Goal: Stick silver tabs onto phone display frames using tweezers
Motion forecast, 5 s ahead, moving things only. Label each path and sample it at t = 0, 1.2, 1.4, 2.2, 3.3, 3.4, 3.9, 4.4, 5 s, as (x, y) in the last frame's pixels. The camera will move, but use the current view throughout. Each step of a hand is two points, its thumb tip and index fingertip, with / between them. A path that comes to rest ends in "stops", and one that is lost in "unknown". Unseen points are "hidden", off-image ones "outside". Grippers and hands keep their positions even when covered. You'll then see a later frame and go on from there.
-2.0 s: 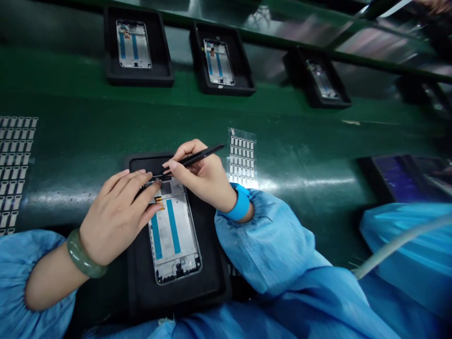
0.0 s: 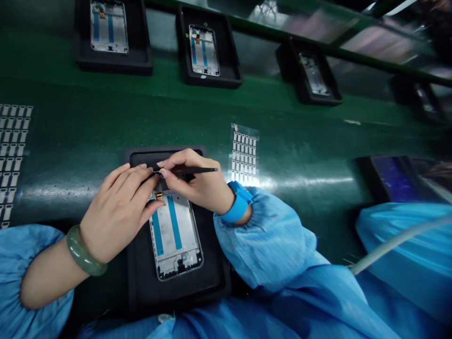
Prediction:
black tweezers: (186, 170) (189, 169) (189, 168) (184, 163) (181, 166) (180, 169) (189, 159) (196, 141) (346, 70)
black tray with phone frame: (177, 231) (177, 231) (177, 231) (177, 231) (177, 231) (177, 231) (177, 231) (176, 230) (283, 56)
black tray with phone frame: (112, 31) (112, 31) (112, 31) (112, 31) (112, 31) (112, 31) (112, 31) (112, 31) (32, 9)
left hand: (160, 201)/(159, 177) (161, 201)/(160, 177) (160, 201)/(159, 177) (161, 201)/(159, 178) (162, 203)/(159, 178) (163, 207)/(159, 178) (161, 211)/(159, 179) (160, 210)/(160, 184) (73, 62)/(63, 59)
right hand: (163, 172)/(165, 171) (164, 171)/(168, 170) (164, 171)/(168, 169) (160, 167)/(163, 166) (163, 169)/(163, 171) (163, 169)/(163, 172) (163, 164)/(167, 164) (192, 144)/(188, 139) (318, 83)/(317, 95)

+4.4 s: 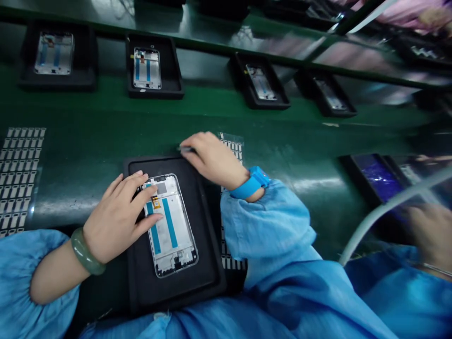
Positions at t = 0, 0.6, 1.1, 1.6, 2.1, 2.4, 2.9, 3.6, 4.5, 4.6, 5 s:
black tweezers: (187, 150) (308, 85) (257, 83) (261, 136) (253, 130) (253, 129) (251, 128) (228, 160) (197, 170) stops
black tray with phone frame: (173, 231) (249, 79) (220, 78) stops
black tray with phone frame: (58, 57) (53, 57) (48, 60) (70, 126) (166, 222) (172, 234) stops
small silver tab: hidden hidden hidden hidden hidden hidden (220, 133) (189, 181) (166, 182) stops
left hand: (158, 213)/(157, 190) (81, 91)/(73, 89) (66, 83)/(57, 89) (101, 179)/(93, 179) (198, 277)/(198, 269) (235, 182)/(234, 159) (228, 180)/(229, 159) (194, 184)/(178, 195) (153, 215)/(155, 192) (152, 216)/(156, 193) (154, 211)/(160, 191)
right hand: (184, 152)/(181, 148) (288, 96)/(289, 106) (251, 72)/(238, 88) (244, 129)/(247, 133) (236, 125)/(241, 128) (233, 126)/(239, 129) (236, 124)/(239, 125) (204, 168)/(203, 161) (171, 177)/(175, 173) stops

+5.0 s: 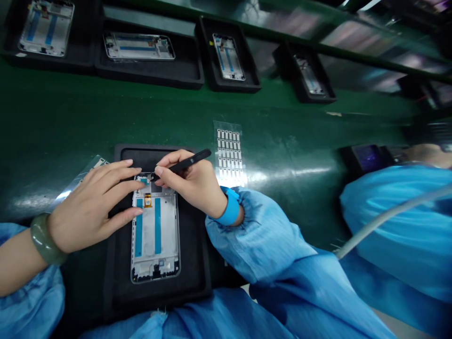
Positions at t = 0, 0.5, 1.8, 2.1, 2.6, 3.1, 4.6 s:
black tweezers: (184, 165) (199, 153) (188, 163) (184, 162) (182, 167) (195, 164) (182, 165)
left hand: (137, 209)/(144, 186) (138, 205)/(149, 185) (138, 206)/(150, 185) (138, 206)/(149, 186) (139, 206)/(150, 186) (140, 206)/(150, 180) (141, 205)/(150, 180)
right hand: (155, 171)/(158, 167) (166, 158)/(171, 150) (158, 171)/(160, 162) (157, 171)/(160, 162) (155, 172)/(157, 167) (160, 172)/(164, 163) (160, 170)/(158, 169)

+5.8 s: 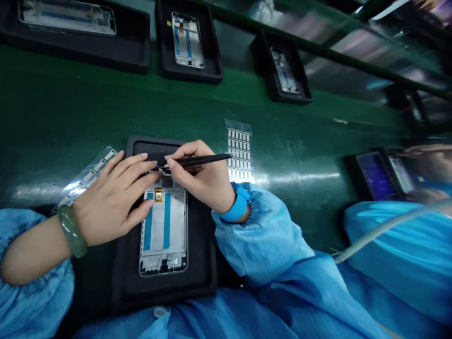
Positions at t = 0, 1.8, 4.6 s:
black tweezers: (198, 161) (206, 149) (205, 144)
clear sheet of silver tabs: (86, 178) (86, 178) (89, 204)
right hand: (168, 163)/(173, 160) (176, 151)/(179, 150) (177, 147)/(179, 142)

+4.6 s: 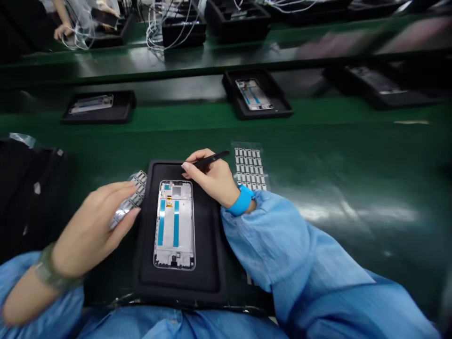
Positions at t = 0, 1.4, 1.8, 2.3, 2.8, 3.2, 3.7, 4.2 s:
black tweezers: (206, 161) (199, 178) (203, 174) (196, 171) (197, 174) (196, 177) (196, 178) (195, 182)
clear sheet of silver tabs: (126, 202) (120, 191) stops
left hand: (142, 208)/(149, 190) (165, 197)/(173, 190) (165, 198)/(173, 191) stops
right hand: (183, 164)/(187, 162) (178, 181)/(179, 179) (180, 177)/(183, 173) (176, 176)/(177, 171) (175, 178)/(175, 175) (174, 182)/(175, 179) (175, 181)/(175, 179) (173, 182)/(173, 182)

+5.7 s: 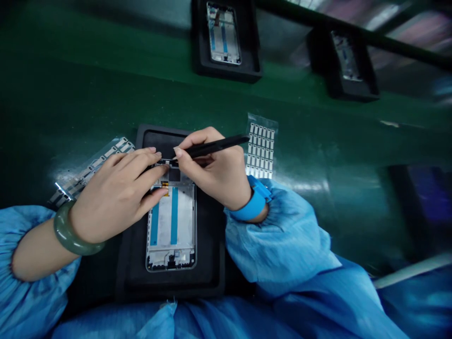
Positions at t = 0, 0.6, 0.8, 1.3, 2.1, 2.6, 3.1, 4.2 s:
black tweezers: (210, 147) (213, 146) (212, 151) (210, 147) (218, 130) (238, 44) hidden (359, 189)
black tray with phone frame: (173, 215) (173, 215) (173, 215) (173, 215) (175, 218) (138, 88) outside outside
black tray with phone frame: (225, 34) (225, 34) (225, 34) (225, 34) (225, 34) (225, 34) outside (177, 224)
clear sheet of silver tabs: (90, 171) (90, 171) (90, 171) (90, 171) (63, 199) (30, 197) (45, 187) (71, 122)
left hand: (163, 189)/(167, 168) (162, 189)/(168, 166) (162, 189)/(169, 166) (162, 189)/(168, 165) (126, 226)/(119, 176) (94, 194)/(82, 158) (101, 190)/(95, 158) (81, 38)/(83, 45)
right hand: (178, 151)/(180, 153) (179, 152)/(179, 152) (179, 154)/(180, 154) (180, 150)/(180, 153) (215, 133)/(209, 126) (229, 55)/(231, 66) (187, 63)/(186, 53) (355, 169)/(292, 186)

